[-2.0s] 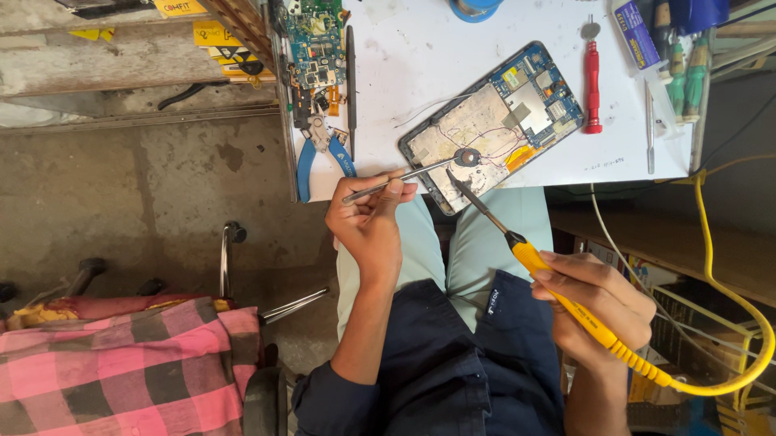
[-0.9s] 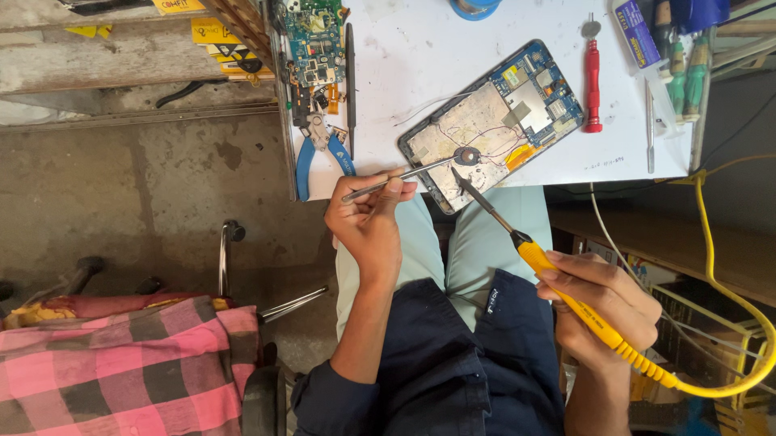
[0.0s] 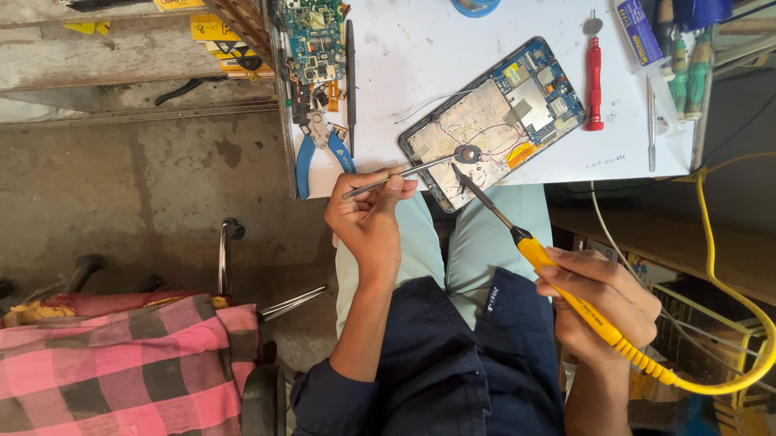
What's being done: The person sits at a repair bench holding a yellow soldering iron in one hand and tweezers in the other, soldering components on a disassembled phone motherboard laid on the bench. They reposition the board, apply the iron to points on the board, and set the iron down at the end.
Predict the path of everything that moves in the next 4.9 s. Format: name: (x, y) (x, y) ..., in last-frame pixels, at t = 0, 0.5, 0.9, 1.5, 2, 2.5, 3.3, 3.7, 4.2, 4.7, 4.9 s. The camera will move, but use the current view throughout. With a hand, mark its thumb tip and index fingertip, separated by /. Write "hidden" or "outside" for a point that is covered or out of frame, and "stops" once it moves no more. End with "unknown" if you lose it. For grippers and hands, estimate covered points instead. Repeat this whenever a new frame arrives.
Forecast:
yellow soldering iron: (554, 271) (543, 278) (539, 279) (549, 281) stops
right hand: (538, 269)/(553, 265) (547, 281)/(545, 276) (544, 289)/(538, 282) (550, 284)/(549, 279) stops

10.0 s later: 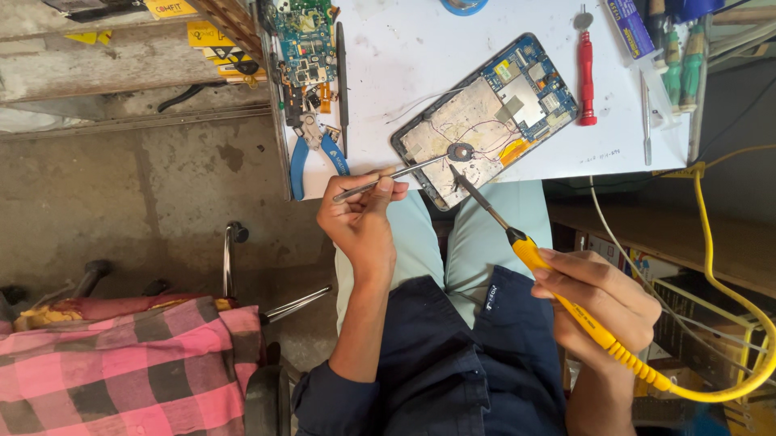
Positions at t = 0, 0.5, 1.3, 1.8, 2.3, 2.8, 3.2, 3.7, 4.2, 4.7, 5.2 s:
yellow soldering iron: (550, 272) (550, 275) (560, 276) (552, 272) (552, 273) (551, 272) (554, 273) (550, 276) (554, 278) (621, 241) (628, 185)
right hand: (551, 281)/(549, 269) (552, 288)/(547, 274) (554, 281)/(558, 270) (548, 278)/(549, 268) (546, 279)/(551, 271) (546, 276)/(549, 268) (547, 279)/(553, 272) (551, 281)/(549, 274) (552, 286)/(549, 273) (623, 248)/(649, 238) (642, 197)/(648, 174)

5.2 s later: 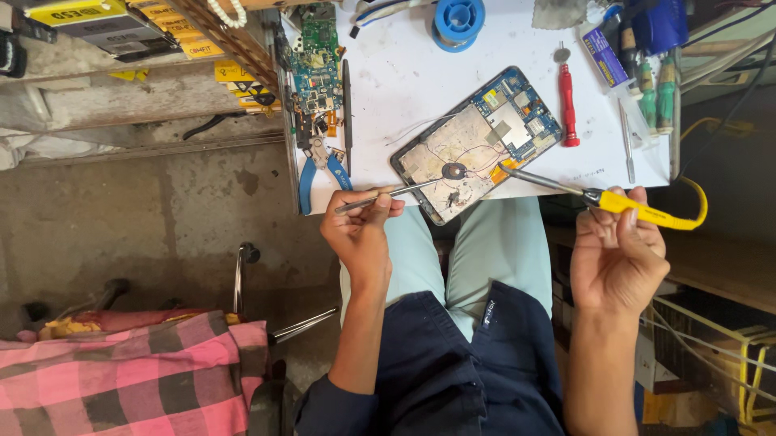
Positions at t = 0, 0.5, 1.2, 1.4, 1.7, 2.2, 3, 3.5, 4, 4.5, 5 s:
yellow soldering iron: (616, 202) (627, 185) (621, 179) (612, 171) (619, 166) (624, 169) (595, 156) (586, 147) (579, 141) stops
right hand: (630, 213)/(635, 192) (652, 185)/(649, 172) (644, 187)/(649, 174) (631, 177)/(632, 170) (642, 171)/(636, 166) (666, 163)/(651, 169) (608, 153)/(625, 140) (594, 141)/(623, 124) (586, 132)/(612, 117) stops

